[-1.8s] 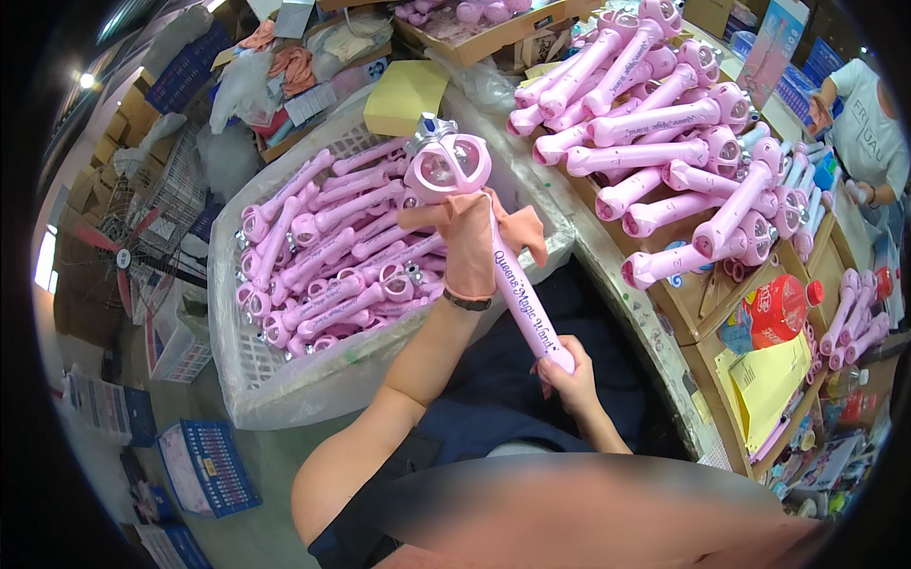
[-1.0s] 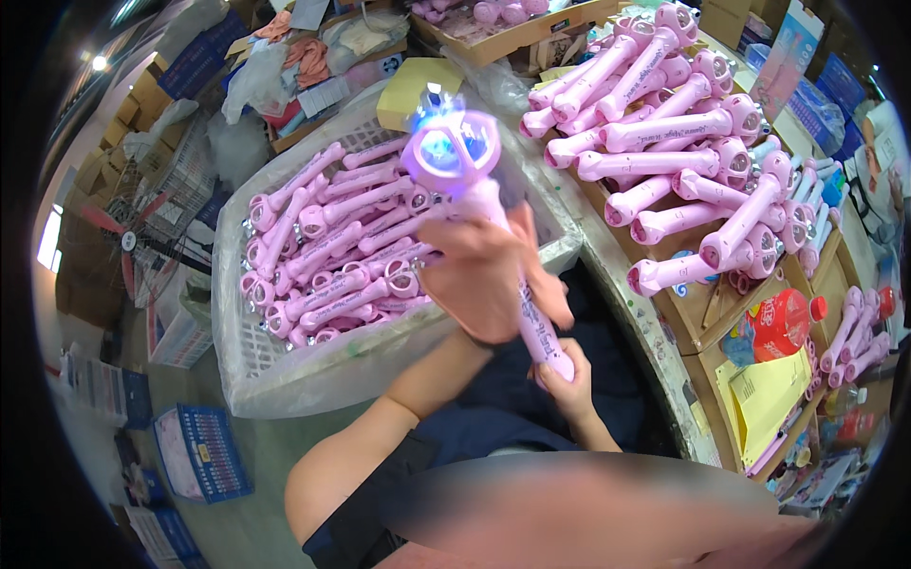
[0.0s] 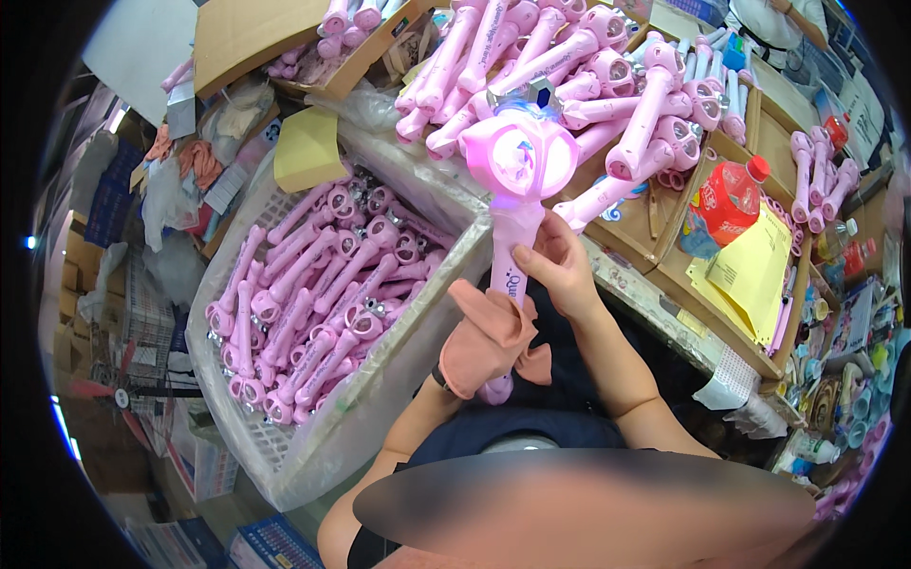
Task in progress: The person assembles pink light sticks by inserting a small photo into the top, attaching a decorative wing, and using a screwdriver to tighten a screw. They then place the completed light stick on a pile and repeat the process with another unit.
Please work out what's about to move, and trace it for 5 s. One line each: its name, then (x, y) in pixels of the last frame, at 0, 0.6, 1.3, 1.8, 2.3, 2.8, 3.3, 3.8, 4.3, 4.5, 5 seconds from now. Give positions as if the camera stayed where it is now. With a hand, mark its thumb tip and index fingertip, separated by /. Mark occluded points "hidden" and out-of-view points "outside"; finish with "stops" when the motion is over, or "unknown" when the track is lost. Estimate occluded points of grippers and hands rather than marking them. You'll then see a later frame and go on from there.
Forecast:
pink light stick with silver crown: (512, 253) (510, 264) (529, 251) (530, 222) (546, 222) (485, 304) (485, 302) (491, 319) (494, 313) (495, 320) (490, 310)
salmon-colored cloth: (487, 341) (482, 344) (489, 318) (487, 345) (525, 364) (383, 277) (413, 303) (391, 300) (405, 303) (397, 306) (411, 318)
left hand: (526, 324)/(525, 319) (519, 329)/(513, 319) (539, 303)/(523, 286) (530, 318)/(521, 307) (542, 319)/(554, 329) (334, 239)/(397, 210) (379, 232)/(444, 226) (465, 263)/(440, 222) (381, 236)/(419, 218) (386, 220)/(429, 214) (460, 277)/(442, 242)
right hand: (513, 256)/(514, 207) (507, 270)/(520, 200) (521, 213)/(520, 200) (515, 216)/(509, 196) (541, 226)/(508, 192) (492, 334)/(497, 301) (500, 339)/(512, 301) (496, 363)/(488, 338) (491, 346)/(507, 312) (498, 365)/(500, 337) (491, 335)/(507, 311)

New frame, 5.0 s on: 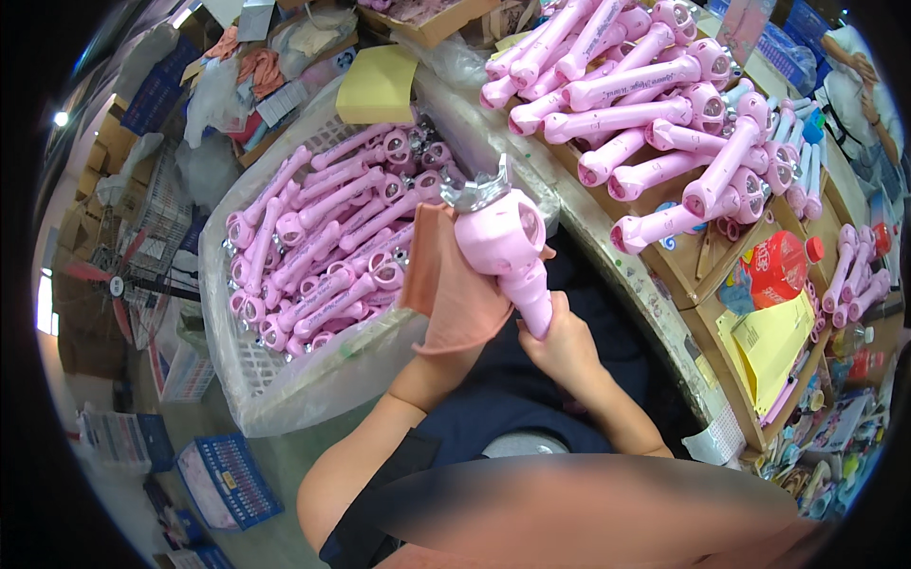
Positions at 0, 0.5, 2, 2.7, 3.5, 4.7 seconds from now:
pink light stick with silver crown: (531, 299) (548, 311) (577, 282) (562, 295) (545, 283) (571, 273)
salmon-colored cloth: (453, 284) (465, 278) (498, 271) (497, 295) (483, 318) (492, 275)
left hand: (516, 258)/(506, 217) (556, 270)/(557, 227) (548, 265)/(541, 241) (557, 289)/(568, 247) (562, 283)/(548, 234) (537, 263)/(539, 236)
right hand: (520, 323)/(543, 304) (574, 340)/(542, 343) (547, 297)/(568, 256) (537, 311)/(555, 283) (570, 271)/(584, 253) (567, 276)/(555, 280)

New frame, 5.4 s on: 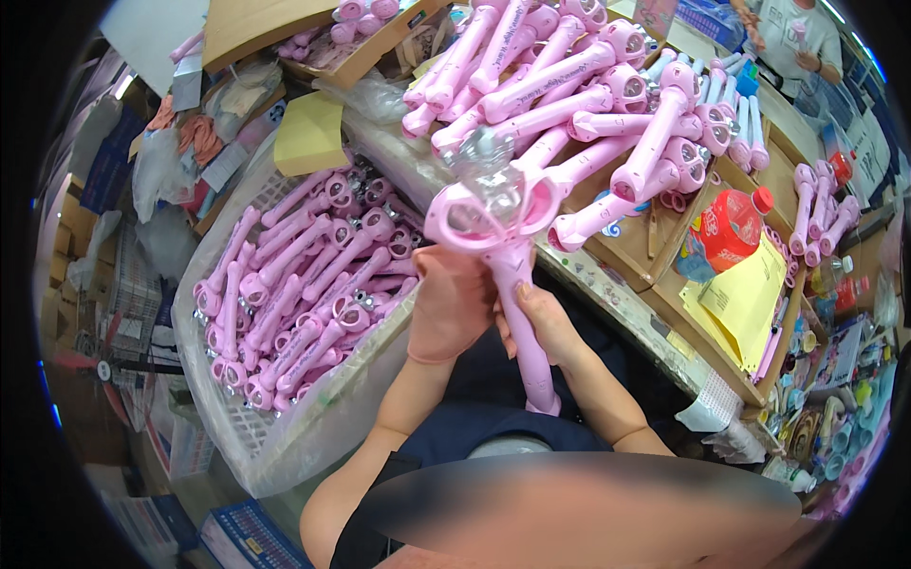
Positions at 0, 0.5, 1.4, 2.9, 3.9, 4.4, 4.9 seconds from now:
pink light stick with silver crown: (517, 294) (519, 289) (508, 301) (486, 292) (463, 290) (460, 291) (480, 160)
salmon-colored cloth: (450, 303) (446, 299) (450, 317) (450, 303) (427, 301) (429, 301) (408, 279)
left hand: (505, 269)/(505, 249) (505, 281)/(506, 255) (495, 311)/(484, 285) (500, 281)/(498, 262) (434, 240)/(471, 229) (409, 238)/(470, 232) (396, 230)/(436, 231)
right hand: (515, 284)/(496, 309) (520, 284)/(502, 309) (503, 300)/(493, 314) (516, 263)/(520, 263) (486, 232)/(486, 184) (484, 240)/(495, 179) (478, 288)/(502, 223)

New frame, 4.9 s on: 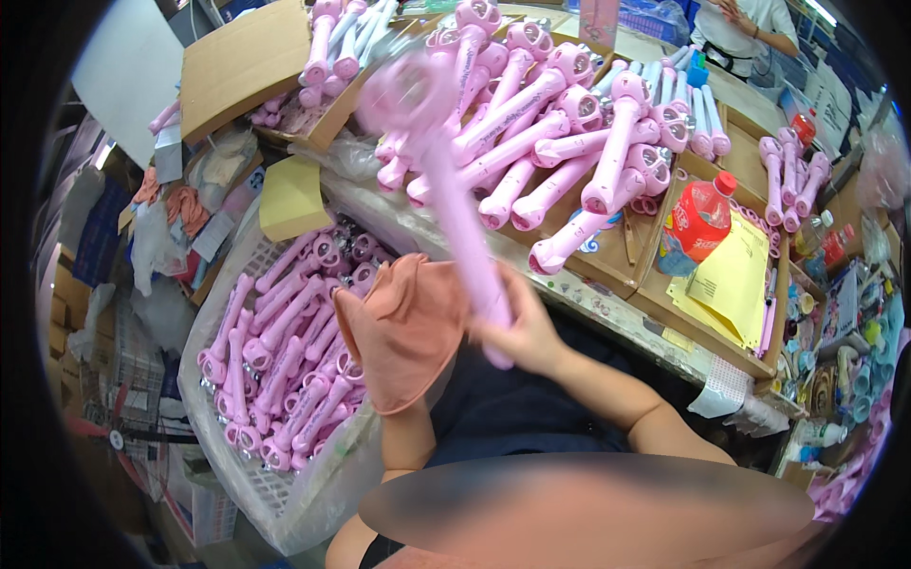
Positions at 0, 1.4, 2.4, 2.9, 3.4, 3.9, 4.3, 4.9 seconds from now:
pink light stick with silver crown: (453, 206) (593, 154) stops
pink light stick with silver crown: hidden hidden hidden hidden (346, 311) (338, 386) (356, 347) (386, 298)
salmon-colored cloth: (403, 327) (501, 339) (256, 404) (266, 408) (249, 413) (305, 392) (332, 367) (443, 354)
left hand: (385, 284)/(422, 280) (562, 254)/(568, 255) (266, 361)/(257, 365) (271, 383)/(242, 387) (244, 376)/(227, 386) (306, 365)/(288, 344) (321, 325)/(344, 327) (438, 309)/(457, 315)
right hand: (470, 326)/(483, 262) (492, 298)/(503, 285) (372, 334)/(376, 325) (366, 372)/(347, 370) (398, 262)/(376, 253) (292, 313)/(265, 336) (454, 407)/(450, 369) (468, 375)/(486, 345)

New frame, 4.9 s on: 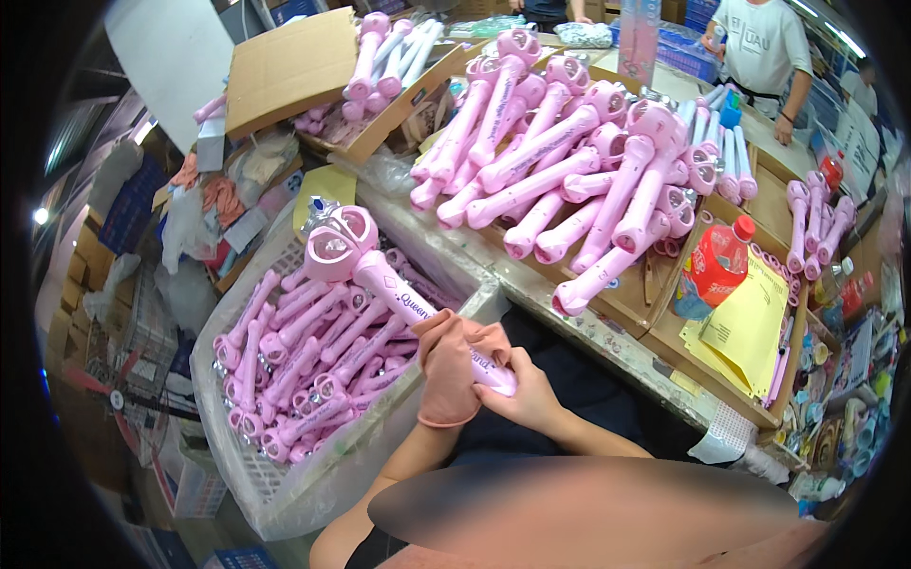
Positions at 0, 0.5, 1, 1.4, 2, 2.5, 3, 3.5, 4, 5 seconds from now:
pink light stick with silver crown: (408, 304) (405, 305) (503, 368) (491, 360) (538, 306) (537, 320) (558, 298) (572, 302) (476, 327) (524, 366)
salmon-colored cloth: (455, 363) (439, 358) (454, 416) (467, 398) (486, 417) (491, 425) (534, 392) (553, 404) (476, 320) (471, 349)
left hand: (456, 320)/(473, 328) (481, 342)/(442, 303) (500, 417)/(505, 405) (509, 401)/(519, 386) (527, 404)/(526, 392) (549, 419)/(539, 411) (569, 366)/(565, 352) (582, 366)/(578, 351) (583, 359)/(578, 342) (474, 292)/(514, 291)
right hand: (478, 388)/(499, 362) (482, 391)/(501, 361) (544, 325)/(554, 265) (499, 321)/(535, 254) (587, 250)/(533, 242) (524, 293)/(519, 281) (543, 293)/(568, 253) (540, 324)/(532, 274) (492, 405)/(504, 372) (508, 388)/(526, 361)

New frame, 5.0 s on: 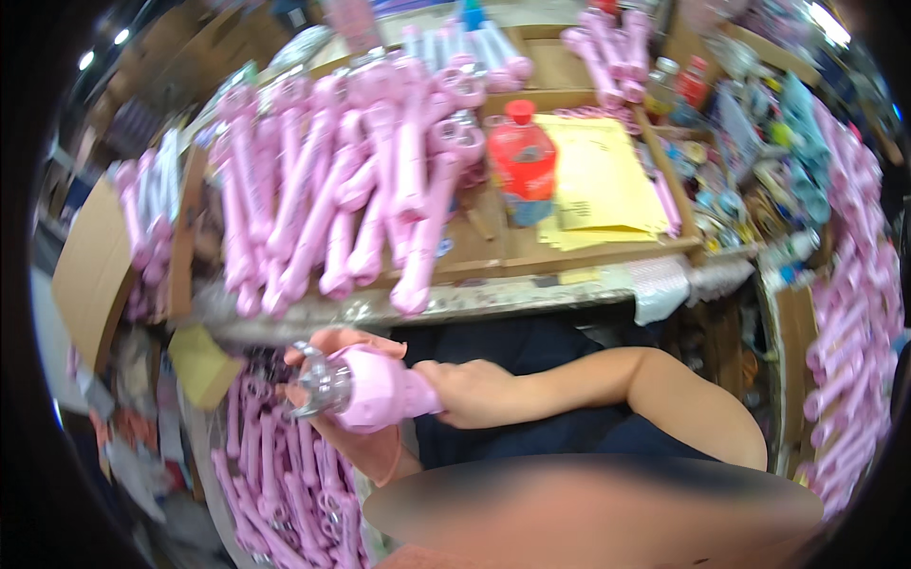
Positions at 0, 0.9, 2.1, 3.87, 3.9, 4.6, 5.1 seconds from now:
pink light stick with silver crown: (420, 393) (442, 387) (421, 388) (321, 404) (319, 406) (362, 385) (377, 388)
salmon-colored cloth: (356, 427) (358, 420) (346, 431) (289, 430) (289, 432) (341, 423) (366, 424)
left hand: (314, 386)/(350, 349) (337, 367)/(354, 330) (323, 368)/(326, 343) (263, 402)/(281, 378) (255, 408)/(277, 379) (313, 383)/(362, 363) (361, 385)/(377, 353)
right hand: (433, 409)/(426, 378) (452, 413)/(428, 400) (454, 401)/(436, 370) (447, 367)/(452, 404) (448, 369)/(458, 409) (469, 439)/(462, 422) (463, 447)/(447, 425)

